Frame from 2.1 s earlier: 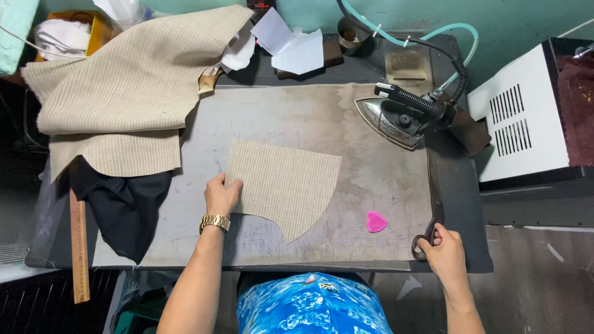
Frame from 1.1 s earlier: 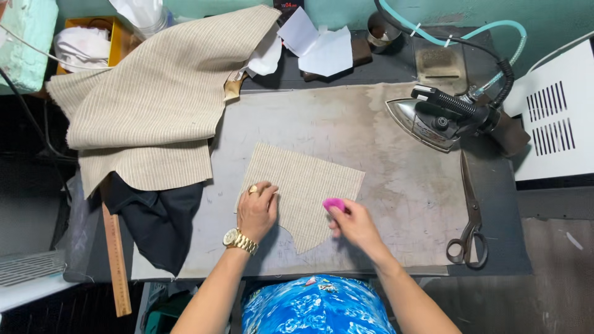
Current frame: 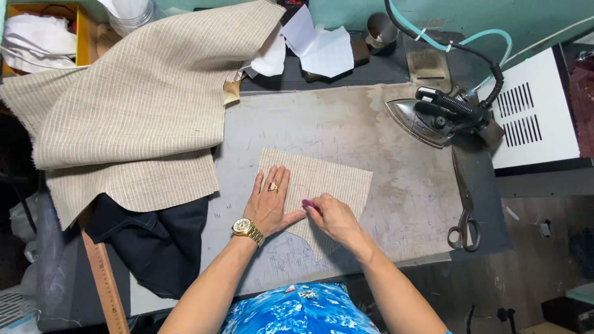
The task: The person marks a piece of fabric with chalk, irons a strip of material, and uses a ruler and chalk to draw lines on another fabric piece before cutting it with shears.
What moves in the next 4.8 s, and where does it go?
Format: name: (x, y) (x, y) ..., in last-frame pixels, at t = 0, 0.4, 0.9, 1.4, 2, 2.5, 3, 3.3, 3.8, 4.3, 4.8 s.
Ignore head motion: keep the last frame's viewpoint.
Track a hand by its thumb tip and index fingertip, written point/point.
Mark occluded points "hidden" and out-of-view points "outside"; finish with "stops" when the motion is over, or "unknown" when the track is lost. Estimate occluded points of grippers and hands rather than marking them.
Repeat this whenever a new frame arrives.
small striped beige fabric piece: (316, 193) (316, 193) (315, 194) (317, 201) (317, 201) (317, 201) (317, 201) (317, 201) (317, 207) (291, 228) (291, 234)
pink tailor's chalk: (308, 204) (329, 180) (357, 152) (363, 218) (308, 207) (311, 208) (313, 197) (322, 191) (386, 202) (326, 171) (331, 191)
left hand: (306, 212)/(287, 172) (306, 211)/(292, 172) (296, 175)/(298, 169) (297, 254)/(291, 233) (309, 226)/(293, 185) (308, 226)/(293, 182) (308, 226)/(293, 182) (309, 227)/(296, 183) (269, 206)/(236, 195) (245, 236)/(247, 227) (292, 229)/(267, 221)
right hand: (307, 207)/(310, 209) (330, 187)/(330, 188) (363, 157)/(358, 156) (363, 221)/(358, 228) (310, 215)/(312, 219) (311, 212)/(312, 215) (312, 203)/(311, 204) (322, 197)/(322, 197) (384, 206)/(380, 202) (328, 183)/(327, 177) (334, 197)/(331, 199)

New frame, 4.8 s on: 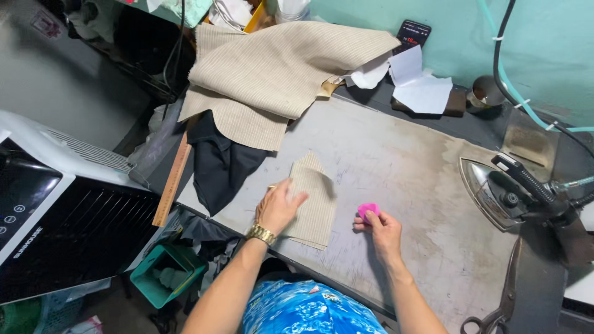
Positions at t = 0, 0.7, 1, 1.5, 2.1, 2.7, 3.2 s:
small striped beige fabric piece: (311, 202) (89, 127) outside hidden hidden hidden hidden
pink tailor's chalk: (368, 212) (362, 194) (309, 190) (263, 173) (317, 151) (342, 51) hidden
large striped beige fabric: (274, 74) (274, 74) (274, 74) (274, 74) (276, 81) (262, 97) (264, 95)
left hand: (313, 200)/(300, 190) (94, 161)/(97, 168) outside (193, 153)/(192, 140) (257, 51)/(260, 24) (264, 111)/(275, 104) (265, 121)/(272, 112)
right hand: (366, 212)/(363, 213) (358, 194)/(358, 198) (307, 187)/(307, 190) (260, 171)/(259, 172) (317, 150)/(311, 152) (341, 51)/(342, 49) (266, 48)/(267, 45)

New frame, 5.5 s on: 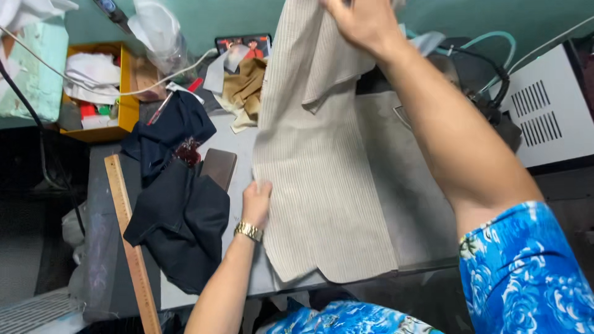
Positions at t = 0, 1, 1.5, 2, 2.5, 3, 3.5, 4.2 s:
large striped beige fabric: (316, 148) (319, 171) (318, 159) stops
steam iron: (442, 122) (442, 122) (442, 122) (442, 122) (442, 122) (439, 121) (376, 213) (291, 172)
left hand: (270, 185)/(273, 181) (275, 236)/(266, 245) (289, 206)/(283, 192) (296, 201)/(290, 183) (300, 227)/(297, 208) (299, 232)/(297, 211) (262, 213)/(263, 202) (279, 250)/(281, 242)
right hand: (345, 7)/(352, 17) (376, 229)/(385, 227) (335, 172)/(339, 158) (344, 172)/(352, 157) (469, 138)/(483, 111) (439, 111)/(445, 101) (372, 183)/(390, 194) (271, 151)/(294, 154)

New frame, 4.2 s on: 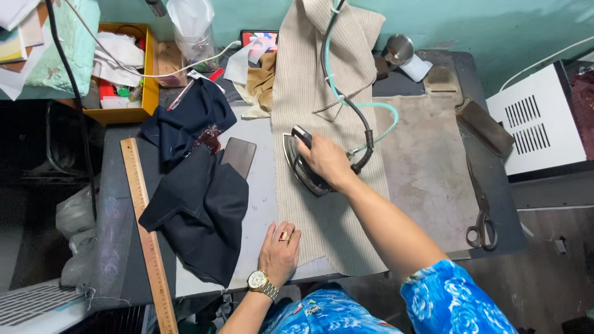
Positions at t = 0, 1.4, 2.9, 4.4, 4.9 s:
steam iron: (311, 165) (332, 170) (345, 179) (397, 234) (391, 164)
dark brown rectangular weight block: (238, 160) (223, 156) (276, 238) (275, 244) (275, 244)
black fabric piece: (200, 213) (170, 200) (195, 204) stops
left hand: (296, 241)/(298, 232) (236, 166)/(214, 147) (290, 248)/(277, 227) outside unknown
right hand: (295, 143)/(314, 148) (323, 143)/(339, 157) (336, 153)/(351, 161) (383, 209)/(395, 214) (378, 135)/(388, 139)

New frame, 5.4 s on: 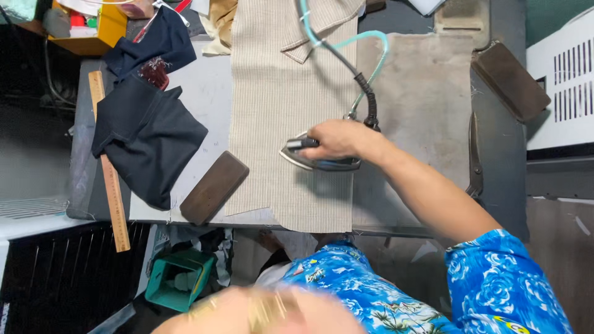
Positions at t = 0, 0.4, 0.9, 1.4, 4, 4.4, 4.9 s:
pink tailor's chalk: hidden hidden hidden hidden (353, 180) (324, 238) (307, 244)
steam iron: (322, 153) (328, 209) (340, 118) (426, 86) (418, 94) (418, 94) hidden
wooden ruler: (109, 165) (109, 165) (109, 165) (109, 165) (142, 140) (272, 198) (271, 205)
dark brown rectangular weight block: (214, 188) (213, 186) (218, 184) (303, 167) (233, 89) stops
left hand: outside/(483, 285) (229, 199)/(219, 177) (230, 197)/(219, 178) (309, 181)/(308, 158) (137, 199)/(134, 191) (237, 199)/(246, 192) (233, 202)/(257, 195)
right hand: (300, 150)/(319, 149) (314, 230)/(333, 215) (320, 90)/(344, 88) (423, 57)/(442, 62) (350, 180)/(348, 179) (323, 237)/(322, 237) (305, 243)/(308, 242)

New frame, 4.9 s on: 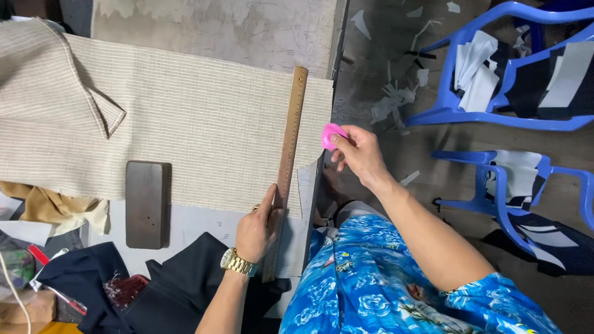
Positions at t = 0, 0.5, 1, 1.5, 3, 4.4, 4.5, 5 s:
pink tailor's chalk: (332, 135) (334, 132) (330, 124) (318, 103) (303, 198) (314, 218) (304, 172) (280, 23)
wooden ruler: (286, 172) (285, 170) (286, 170) (285, 169) (228, 167) (282, 227) (273, 248) outside
left hand: (279, 213)/(274, 187) (280, 212)/(276, 186) (280, 211)/(276, 185) (280, 211)/(276, 185) (250, 229)/(245, 220) (305, 233)/(278, 231) (304, 256)/(279, 255) outside
right hand: (331, 137)/(331, 135) (333, 133)/(333, 129) (329, 126)/(330, 120) (317, 105)/(321, 97) (306, 202)/(303, 198) (305, 211)/(300, 205) (301, 169)/(298, 164) (311, 92)/(312, 84)

